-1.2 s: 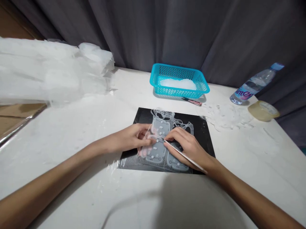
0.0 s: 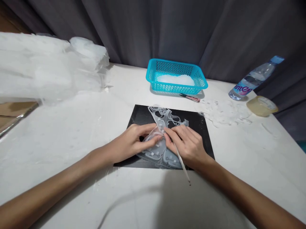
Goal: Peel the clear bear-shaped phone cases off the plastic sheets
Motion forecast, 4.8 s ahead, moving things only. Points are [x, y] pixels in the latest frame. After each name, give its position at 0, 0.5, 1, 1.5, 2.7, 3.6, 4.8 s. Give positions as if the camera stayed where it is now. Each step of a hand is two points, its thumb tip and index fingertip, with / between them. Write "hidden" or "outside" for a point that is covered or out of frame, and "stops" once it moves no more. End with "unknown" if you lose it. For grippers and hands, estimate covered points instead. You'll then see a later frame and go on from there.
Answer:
white craft knife: [181, 161] [179, 154] [189, 153] [180, 150] [184, 152] [190, 153] [209, 143]
clear plastic sheet of molded cases: [162, 149] [165, 150] [163, 148] [162, 150] [164, 148] [167, 150] [174, 151]
clear bear-shaped phone case: [158, 130] [161, 130] [163, 125] [156, 131] [157, 128] [168, 134] [178, 127]
left hand: [162, 138]/[156, 142] [162, 136]/[152, 142] [159, 131]/[147, 127] [155, 133]/[158, 132] [161, 130]/[160, 123] [157, 135]/[159, 135] [169, 132]/[171, 132]
right hand: [166, 134]/[165, 131] [175, 127]/[174, 133] [175, 130]/[171, 133] [168, 132]/[168, 129] [172, 130]/[169, 133] [167, 132]/[170, 128] [184, 118]/[182, 123]

